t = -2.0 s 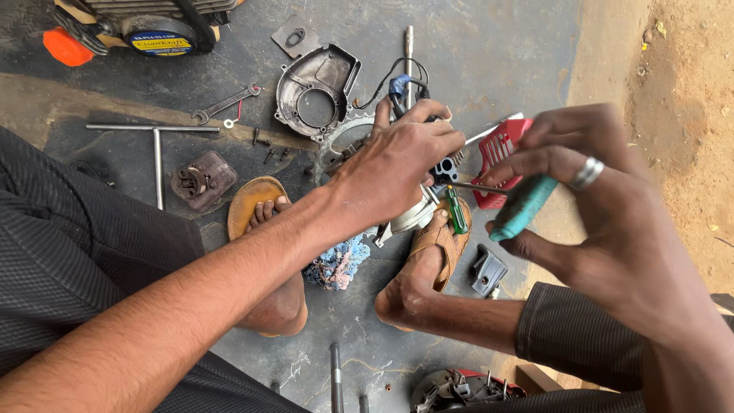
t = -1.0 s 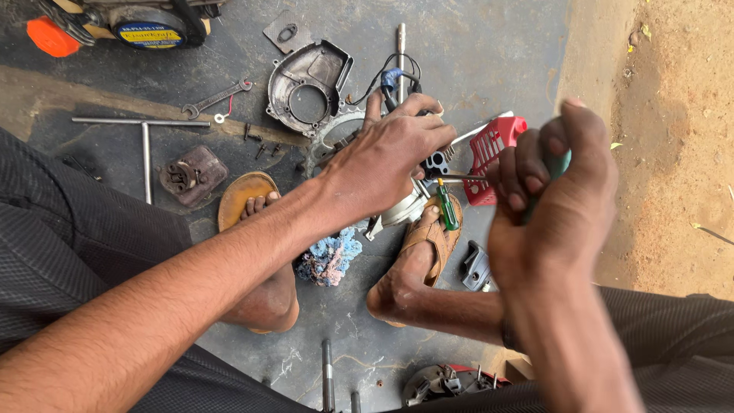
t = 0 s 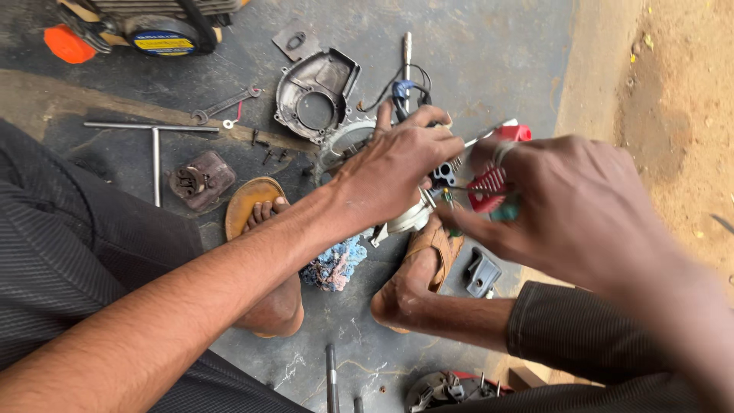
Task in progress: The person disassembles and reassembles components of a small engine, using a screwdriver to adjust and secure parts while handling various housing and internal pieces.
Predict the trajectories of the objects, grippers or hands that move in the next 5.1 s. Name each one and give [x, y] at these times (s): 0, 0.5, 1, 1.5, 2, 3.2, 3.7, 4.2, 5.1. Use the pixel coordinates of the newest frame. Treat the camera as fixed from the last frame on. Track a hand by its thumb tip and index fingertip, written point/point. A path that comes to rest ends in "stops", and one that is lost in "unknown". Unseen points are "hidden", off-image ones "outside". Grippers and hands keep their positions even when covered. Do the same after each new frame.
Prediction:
teal T-handle screwdriver: [500, 202] [508, 207] [496, 197] [500, 190] [512, 186] [565, 179] [539, 152] [549, 143] [511, 136]
left hand: [413, 160]/[450, 163] [414, 163]/[454, 157] [418, 176]/[446, 165] [422, 173]/[455, 157] [424, 176]/[454, 158] [410, 171]/[447, 151] [413, 172]/[444, 141] [415, 175]/[440, 146] [416, 173]/[439, 149]
right hand: [458, 208]/[489, 184] [467, 252]/[501, 256] [447, 208]/[493, 238] [468, 159]/[498, 204] [501, 127]/[518, 176] [586, 83]/[600, 147] [565, 72]/[571, 126] [547, 60]/[570, 108] [539, 55]/[525, 109]

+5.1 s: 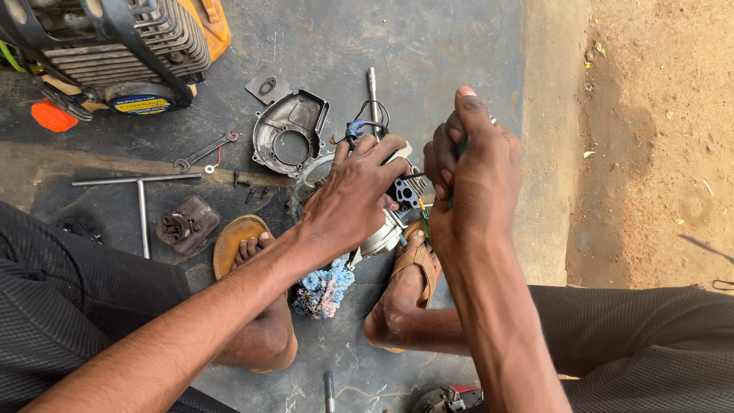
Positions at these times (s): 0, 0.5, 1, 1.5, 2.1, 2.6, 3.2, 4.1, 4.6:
teal T-handle screwdriver: [456, 163] [448, 164] [447, 197] [446, 227] [384, 279] [352, 306] stops
small engine block with flywheel and ignition wires: [373, 201] [370, 200] [367, 205] [366, 204] [363, 207] [367, 201] [359, 203] [365, 186] [374, 212]
left hand: [384, 199]/[402, 175] [387, 199]/[403, 174] [383, 196]/[404, 173] [385, 202]/[400, 175] [367, 157]/[361, 128] [329, 161]/[314, 173] [319, 180]/[315, 198] [334, 178]/[309, 150] [350, 216]/[323, 186]
right hand: [467, 92]/[462, 140] [485, 94]/[464, 136] [483, 88]/[462, 129] [393, 246]/[397, 235] [344, 328]/[323, 295] [363, 294]/[350, 240] [426, 150]/[423, 158] [470, 143]/[424, 150] [457, 165]/[430, 176]

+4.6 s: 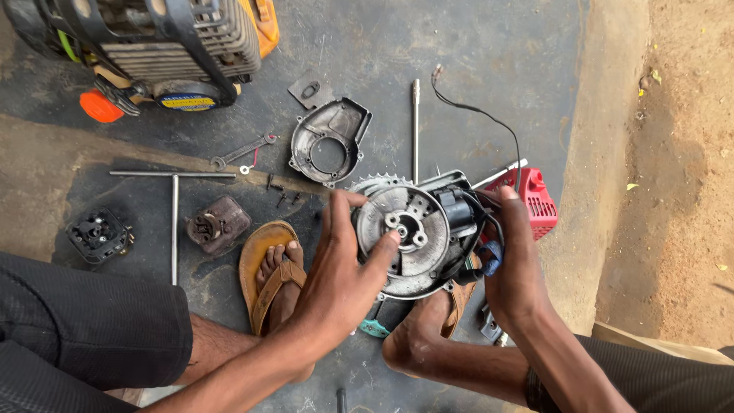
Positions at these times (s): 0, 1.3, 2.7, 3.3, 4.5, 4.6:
left hand: [392, 238]/[365, 204] [403, 303]/[420, 179] [404, 273]/[417, 172] [399, 274]/[413, 173] [479, 306]/[477, 280] [478, 306]/[477, 279]
right hand: [507, 194]/[474, 200] [475, 219]/[478, 214] [479, 210]/[488, 193] [472, 211]/[477, 216] [510, 227]/[511, 209] [507, 228]/[508, 215]

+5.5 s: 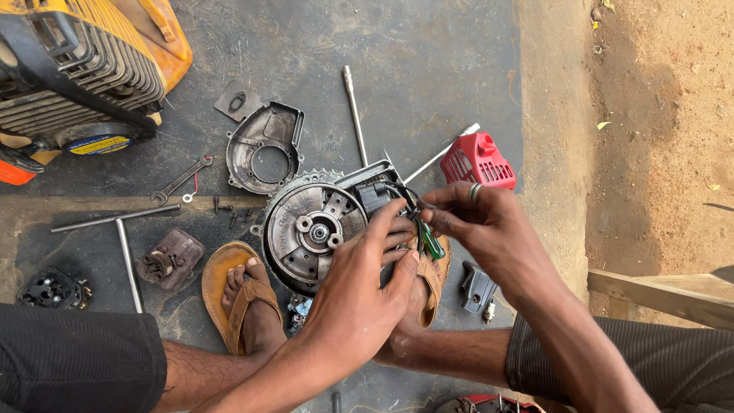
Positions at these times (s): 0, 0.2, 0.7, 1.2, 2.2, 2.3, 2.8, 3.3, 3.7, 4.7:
left hand: [414, 255]/[401, 203] [412, 242]/[404, 206] [400, 220]/[397, 215] [401, 218]/[394, 209] [400, 214]/[409, 200] [400, 218]/[409, 199] [390, 219]/[412, 184] [384, 224]/[409, 196] [392, 228]/[413, 203] [392, 217]/[409, 206]
right hand: [428, 218]/[422, 208] [428, 219]/[422, 211] [420, 218]/[415, 212] [415, 223]/[419, 215] [417, 225]/[421, 207] [420, 227]/[423, 204] [406, 216]/[416, 197] [410, 227]/[418, 209] stops

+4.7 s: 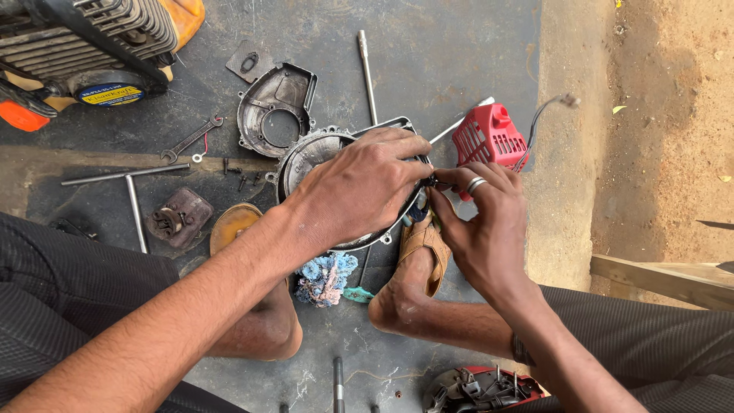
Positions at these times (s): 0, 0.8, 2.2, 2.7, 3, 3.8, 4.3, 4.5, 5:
small engine block with flywheel and ignition wires: [347, 187] [344, 188] [344, 188] [335, 197] [332, 197] [335, 177] [345, 199] [344, 199] [343, 192]
left hand: [411, 179]/[430, 169] [413, 179]/[426, 166] [408, 181]/[422, 169] [402, 195]/[412, 171] [398, 198]/[409, 179] [404, 191]/[411, 175] [411, 194]/[422, 180] [413, 189]/[423, 178] [411, 183]/[427, 168]
right hand: [431, 193]/[440, 177] [426, 194]/[432, 176] [426, 193]/[431, 173] [416, 193]/[426, 183] [411, 197]/[418, 188] [407, 192]/[416, 185] [428, 203]/[435, 194] [426, 200]/[434, 190] [435, 192]/[438, 174]

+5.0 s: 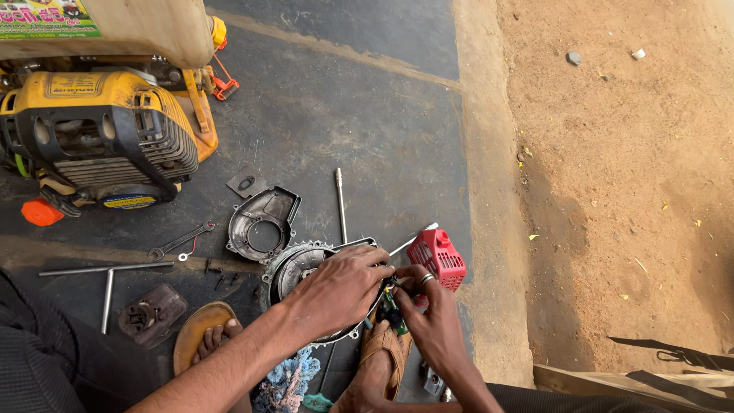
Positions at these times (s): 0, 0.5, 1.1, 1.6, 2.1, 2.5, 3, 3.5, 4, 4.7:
left hand: [377, 283]/[389, 272] [377, 283]/[388, 272] [379, 281]/[391, 272] [376, 281]/[388, 260] [373, 290]/[387, 265] [369, 288]/[388, 267] [371, 287]/[387, 267] [376, 275]/[388, 263] [363, 276]/[393, 263] [369, 276]/[391, 267]
right hand: [395, 291]/[396, 277] [392, 291]/[397, 279] [393, 289]/[400, 279] [405, 285]/[400, 268] [396, 283]/[401, 271] [393, 280]/[399, 271] [392, 280]/[401, 270] [396, 276]/[399, 266] stops

